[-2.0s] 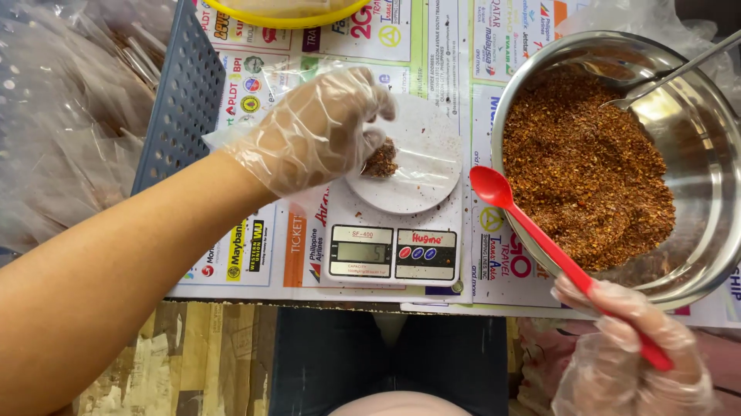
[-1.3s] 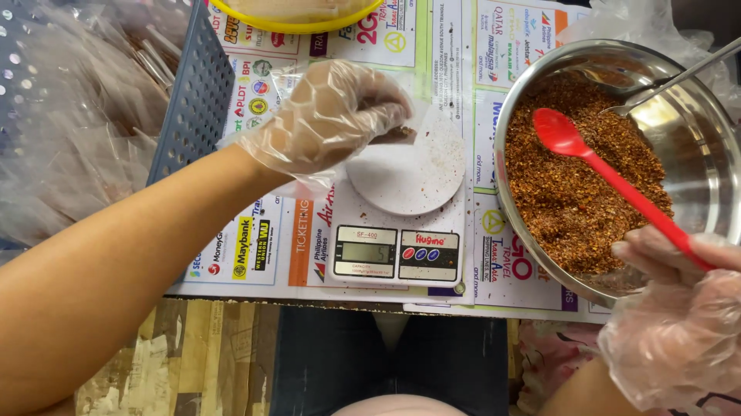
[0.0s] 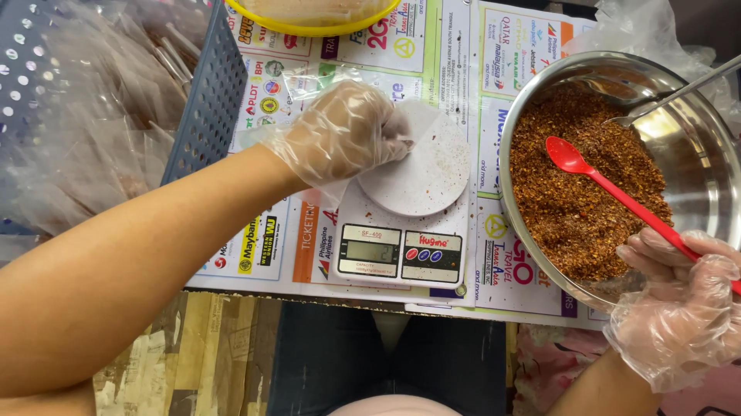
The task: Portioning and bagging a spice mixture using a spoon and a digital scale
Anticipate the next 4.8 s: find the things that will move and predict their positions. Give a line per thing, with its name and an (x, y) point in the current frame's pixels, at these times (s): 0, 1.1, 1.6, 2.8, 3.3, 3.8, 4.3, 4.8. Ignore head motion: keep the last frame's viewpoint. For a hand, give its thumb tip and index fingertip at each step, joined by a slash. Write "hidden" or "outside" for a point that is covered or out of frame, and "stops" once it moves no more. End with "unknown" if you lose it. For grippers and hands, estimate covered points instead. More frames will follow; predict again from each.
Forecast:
red plastic spoon: (639, 210) (617, 201) (615, 200) (614, 203) (604, 209) (606, 229) (608, 222) (610, 201)
small clear plastic bag: (405, 133) (121, 116) (151, 130) hidden hidden hidden hidden hidden
small clear plastic bag: (315, 81) (315, 81) (315, 81) (315, 81) (315, 81) (315, 81) (369, 106) (441, 139)
left hand: (404, 147)/(407, 145) (127, 99)/(146, 97) (160, 119)/(167, 119) (171, 90)/(163, 8) (183, 98)/(178, 52) (306, 74)/(277, 80) (296, 82)/(299, 90) (461, 137)/(446, 155)
right hand: (720, 262)/(686, 240) (610, 311)/(646, 236) (610, 303)/(634, 269) (663, 272)/(669, 231) (688, 265)/(662, 241) (664, 249)/(642, 243) (665, 247)/(644, 238) (670, 253)/(661, 226)

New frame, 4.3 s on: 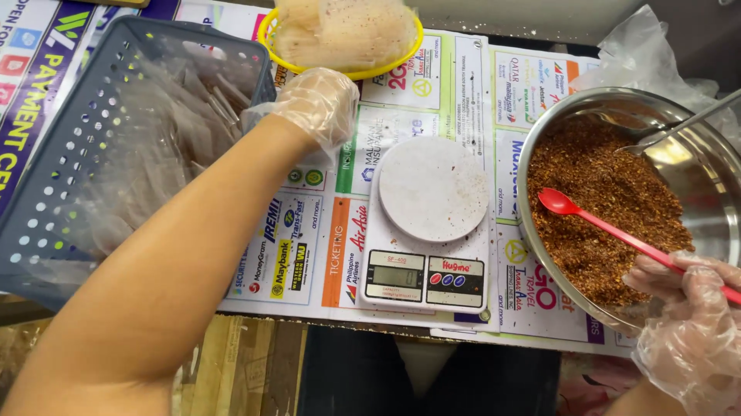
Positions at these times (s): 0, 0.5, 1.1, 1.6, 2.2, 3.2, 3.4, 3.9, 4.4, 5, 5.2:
red plastic spoon: (637, 245) (640, 224) (625, 223) (627, 205) (618, 232) (654, 262) (671, 278) (710, 289) (677, 271) (610, 241) (579, 227)
small clear plastic bag: (405, 144) (477, 168) (450, 183) (459, 186) (463, 187) (464, 190) (464, 191) (465, 191) (461, 193) (468, 206) (463, 192)
left hand: (335, 120)/(336, 126) (497, 167)/(483, 183) (464, 133)/(480, 155) (480, 191)/(492, 185) (455, 219)/(473, 179) (459, 212)/(464, 184) (458, 216)/(461, 186) (456, 214)/(456, 184) (457, 218)/(458, 188) (463, 228)/(465, 193) (469, 225)/(478, 197)
right hand: (698, 270)/(676, 261) (705, 273)/(693, 247) (690, 266)/(679, 239) (705, 249)/(679, 233) (722, 270)/(686, 255) (704, 281)/(686, 273) (735, 300)/(720, 297) outside outside (698, 254)/(679, 245) (654, 277)/(644, 244)

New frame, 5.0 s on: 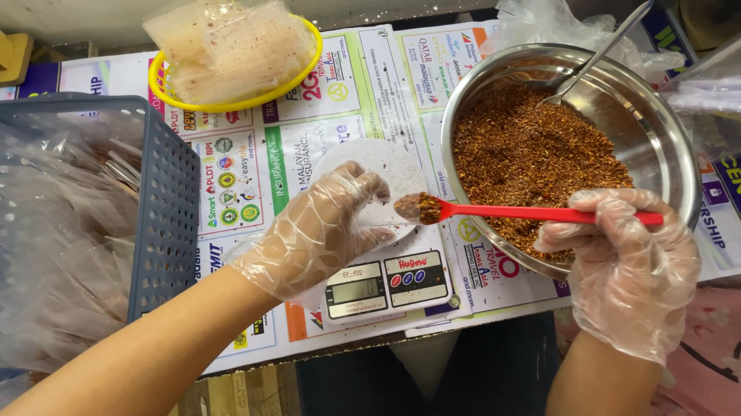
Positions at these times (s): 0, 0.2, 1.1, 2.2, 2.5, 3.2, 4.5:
red plastic spoon: (527, 213) (485, 213) (585, 173) (576, 191) (572, 198) (551, 248) (611, 220)
small clear plastic bag: (388, 213) (377, 202) (359, 174) (373, 202) (373, 202) (377, 199) (383, 202)
left hand: (391, 236)/(382, 200) (394, 233)/(395, 201) (377, 188)/(384, 161) (367, 157)/(352, 176) (344, 155)/(354, 149) (366, 223)/(364, 159) (362, 221)/(374, 180)
right hand: (605, 206)/(586, 202) (562, 247)/(546, 215) (658, 201)/(636, 191) (648, 210)/(635, 202) (662, 218)/(640, 209) (611, 269)/(611, 252) (666, 229)/(652, 228)

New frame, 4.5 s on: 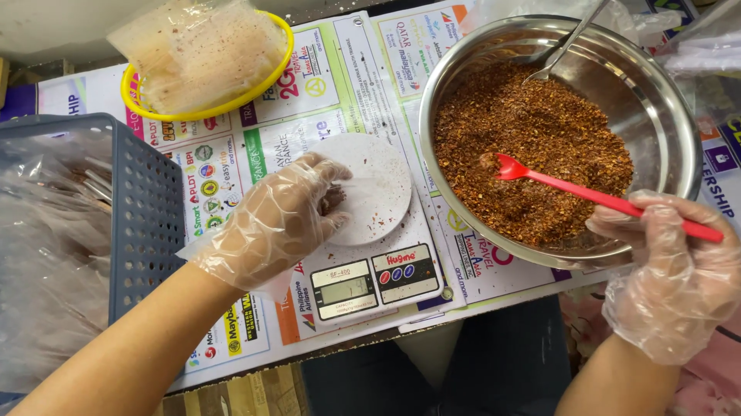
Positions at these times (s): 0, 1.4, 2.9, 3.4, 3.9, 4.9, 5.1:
red plastic spoon: (600, 199) (474, 197) (589, 170) (479, 251) (518, 204) (450, 239) (447, 240)
small clear plastic bag: (359, 199) (359, 194) (351, 197) (360, 193) (332, 181) (350, 209) (344, 212)
left hand: (340, 220)/(349, 177) (345, 223)/(351, 172) (337, 167)/(319, 183) (346, 209)/(339, 177) (293, 172)/(339, 160) (342, 176)/(364, 196) (340, 179)/(363, 195)
right hand: (657, 206)/(644, 204) (525, 212)/(516, 193) (688, 231)/(666, 197) (506, 296)/(503, 270) (579, 236)/(554, 220) (502, 262)/(489, 244) (500, 265)/(483, 246)

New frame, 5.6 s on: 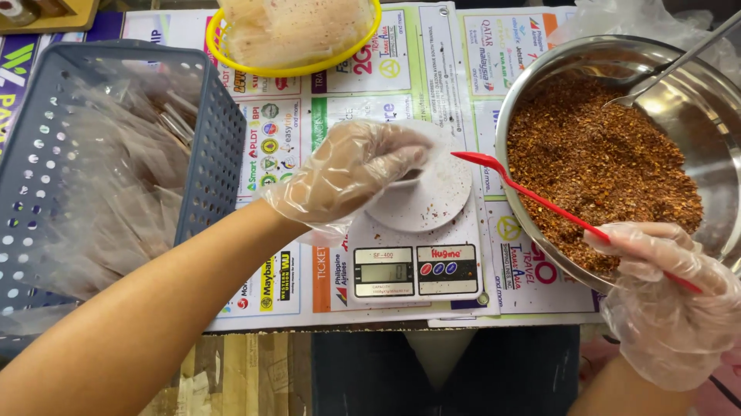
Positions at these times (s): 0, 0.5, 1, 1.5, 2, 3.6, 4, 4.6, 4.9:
red plastic spoon: (570, 217) (560, 234) (539, 238) (554, 240) (537, 238) (599, 170) (597, 162) (591, 173) (591, 175)
small clear plastic bag: (411, 162) (411, 168) (409, 187) (407, 175) (406, 188) (141, 167) (90, 196) (128, 187) (94, 192)
left hand: (418, 154)/(434, 152) (423, 157)/(431, 163) (428, 157)/(440, 174) (419, 168)/(428, 170) (426, 160)/(438, 177) (155, 171)/(123, 152) (58, 178)/(68, 177) (105, 164)/(119, 171) (76, 176)/(90, 182)
right hand: (634, 263)/(626, 237) (613, 271)/(606, 249) (606, 280)/(591, 253) (611, 269)/(599, 254) (600, 274)/(582, 249) (660, 197)/(647, 182) (662, 212)/(645, 193) (659, 207)/(644, 188) (663, 212)/(643, 195)

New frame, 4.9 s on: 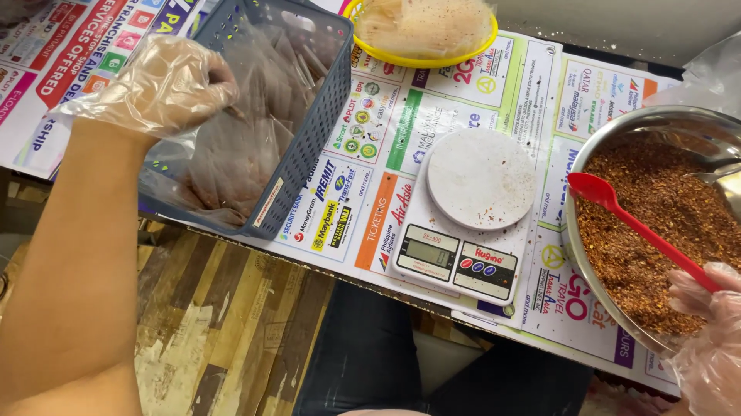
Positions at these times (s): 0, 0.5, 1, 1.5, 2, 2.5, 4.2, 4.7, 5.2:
red plastic spoon: (651, 237) (652, 238) (651, 242) (648, 241) (648, 242) (648, 242) (674, 258) (678, 262) (681, 259)
small clear plastic bag: (234, 104) (230, 102) (224, 98) (220, 85) hidden hidden hidden hidden hidden
left hand: (227, 87)/(230, 96) (228, 89)/(227, 94) (218, 73)/(215, 71) (203, 78)/(216, 83) (205, 82)/(205, 88) (211, 88)/(219, 93) outside (407, 25)/(395, 27) (450, 45)/(462, 66)
right hand: (717, 292)/(699, 271) (715, 295)/(707, 271) (719, 299)/(697, 291) (716, 292)/(703, 269) (718, 296)/(703, 272) (708, 297)/(702, 271) (728, 296)/(719, 272) (730, 312)/(730, 289) (734, 308)/(735, 289)

